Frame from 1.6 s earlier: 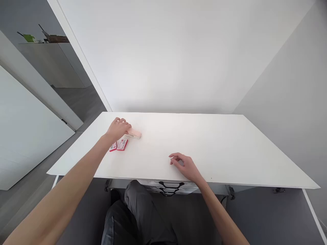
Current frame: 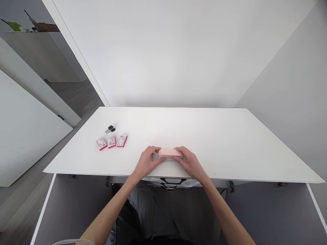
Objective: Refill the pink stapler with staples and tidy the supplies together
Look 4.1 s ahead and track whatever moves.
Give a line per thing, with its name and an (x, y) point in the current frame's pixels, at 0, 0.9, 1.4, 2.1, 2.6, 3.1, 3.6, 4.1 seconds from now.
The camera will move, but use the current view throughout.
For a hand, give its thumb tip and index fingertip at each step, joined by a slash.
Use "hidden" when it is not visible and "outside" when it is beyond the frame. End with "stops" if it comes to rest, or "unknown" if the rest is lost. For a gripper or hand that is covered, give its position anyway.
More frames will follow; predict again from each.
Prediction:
red and white staple box: (122, 140) (122, 140) (122, 140) (122, 140) (122, 140) (122, 140) (123, 142) (148, 147)
left hand: (165, 158)/(163, 152) (171, 160)/(167, 160) (173, 160)/(166, 161) (175, 159)/(175, 156) (175, 158)/(175, 156) (173, 159)/(171, 154) (127, 142)/(121, 140) (151, 151)/(148, 143)
right hand: (175, 156)/(173, 152) (173, 159)/(172, 156) (175, 157)/(174, 154) (178, 155)/(176, 150) (177, 155)/(176, 150) (176, 157)/(175, 149) (184, 153)/(185, 140) (183, 153)/(183, 142)

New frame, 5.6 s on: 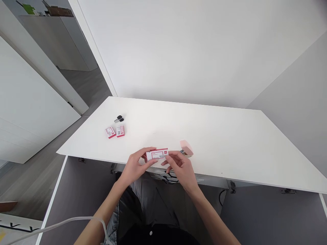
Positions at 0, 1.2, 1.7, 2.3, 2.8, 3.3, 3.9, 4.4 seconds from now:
red and white staple box: (158, 154) (146, 138) (149, 139) (146, 144) (140, 148) (142, 144) stops
left hand: (157, 160)/(156, 149) (144, 142)/(143, 138) (143, 143)/(142, 139) (140, 145)/(138, 143) (138, 148)/(135, 144) (134, 141)/(135, 141) (136, 144)/(135, 140) (136, 144)/(137, 139)
right hand: (167, 156)/(165, 156) (158, 140)/(152, 141) (159, 139)/(156, 139) (156, 142)/(156, 142) (147, 146)/(146, 140) (150, 143)/(149, 138) stops

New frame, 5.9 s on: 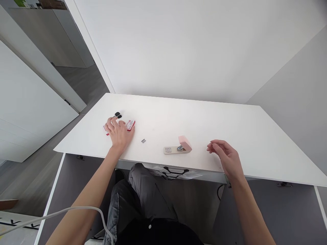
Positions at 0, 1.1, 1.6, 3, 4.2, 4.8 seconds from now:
left hand: (134, 126)/(128, 124) (151, 134)/(154, 130) (169, 141)/(170, 140) (181, 146)/(179, 145) (175, 146)/(174, 141) (166, 149)/(181, 139)
right hand: (213, 144)/(210, 144) (208, 146)/(205, 146) (205, 146)/(203, 145) (190, 148)/(188, 144) stops

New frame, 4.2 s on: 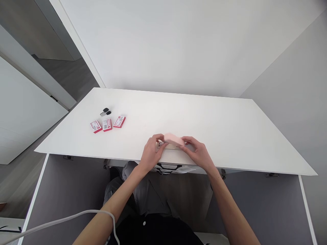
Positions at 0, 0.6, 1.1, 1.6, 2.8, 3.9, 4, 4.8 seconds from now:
pink stapler: (173, 142) (174, 143) (172, 143) (183, 135) (180, 134) stops
red and white staple box: (120, 121) (120, 121) (120, 121) (122, 122) (173, 142) (171, 141) stops
left hand: (166, 143)/(165, 138) (156, 147)/(171, 136) (155, 147)/(165, 136) (130, 131)/(125, 121) (171, 146)/(175, 135) (171, 146)/(172, 131) (171, 145)/(172, 132) (128, 132)/(126, 121)
right hand: (181, 146)/(180, 141) (180, 146)/(179, 141) (179, 149)/(179, 142) (180, 145)/(188, 136) (177, 147)/(184, 135) (178, 146)/(183, 136) (178, 146)/(183, 136) (187, 140)/(188, 134)

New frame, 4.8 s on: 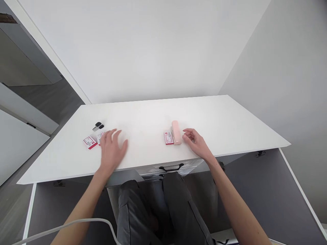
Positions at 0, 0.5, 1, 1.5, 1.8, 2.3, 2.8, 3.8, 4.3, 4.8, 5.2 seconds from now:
red and white staple box: (100, 137) (124, 141) (129, 141) (159, 134) (167, 133) (168, 133) (168, 137) stops
red and white staple box: (90, 142) (90, 142) (90, 142) (90, 142) (90, 142) (90, 142) (90, 142) (166, 132) stops
black and metal staple remover: (98, 127) (98, 127) (98, 127) (98, 127) (98, 127) (98, 127) (98, 127) (98, 127) (98, 127) (98, 125) (146, 121)
left hand: (127, 139)/(123, 130) (125, 151)/(126, 143) (133, 149)/(135, 135) (164, 141)/(161, 125) (171, 142)/(170, 125) (169, 141)/(164, 123) (115, 130)/(108, 122) (171, 139)/(168, 121) (140, 123)/(137, 115) (98, 126)/(98, 123) (146, 121)/(145, 116)
right hand: (184, 136)/(184, 132) (184, 135)/(182, 132) (182, 135)/(181, 133) (182, 133)/(179, 132) (182, 132)/(179, 132) (177, 137)/(178, 131) (181, 134)/(180, 132) (184, 130)/(180, 132) stops

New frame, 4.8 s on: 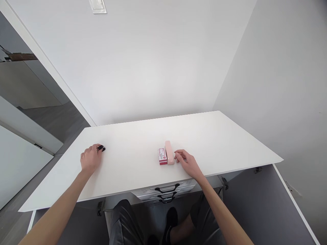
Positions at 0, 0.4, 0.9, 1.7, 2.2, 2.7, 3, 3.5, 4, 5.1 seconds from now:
pink stapler: (170, 152) (170, 152) (170, 152) (170, 151) (170, 150) (170, 150) (170, 150) (168, 151) (171, 152) (203, 141)
red and white staple box: (163, 163) (163, 163) (163, 163) (163, 163) (163, 163) (164, 161) (165, 161) (164, 162) (163, 163) (198, 152)
red and white staple box: (163, 161) (163, 161) (163, 161) (163, 161) (163, 161) (164, 160) (165, 159) (164, 160) (164, 161) (198, 150)
red and white staple box: (162, 154) (162, 154) (162, 154) (162, 154) (162, 154) (163, 153) (164, 153) (162, 153) (165, 155) (197, 145)
black and metal staple remover: (101, 148) (143, 143) (160, 144) (162, 144) (163, 145) (162, 145) (162, 145) (160, 145) (162, 146) (191, 138)
left hand: (101, 149)/(101, 147) (144, 144)/(143, 139) (159, 144)/(163, 138) (161, 144)/(162, 139) (156, 165)/(156, 144) (161, 163)/(155, 145) (162, 162)/(156, 145) (116, 157)/(116, 149) stops
right hand: (177, 154)/(175, 154) (177, 153)/(175, 154) (177, 152)/(175, 153) (173, 156)/(174, 152) (174, 157)/(172, 149) (175, 157)/(172, 148) (176, 157)/(173, 149) (153, 174)/(146, 162) (139, 153)/(148, 143) (175, 143)/(179, 136)

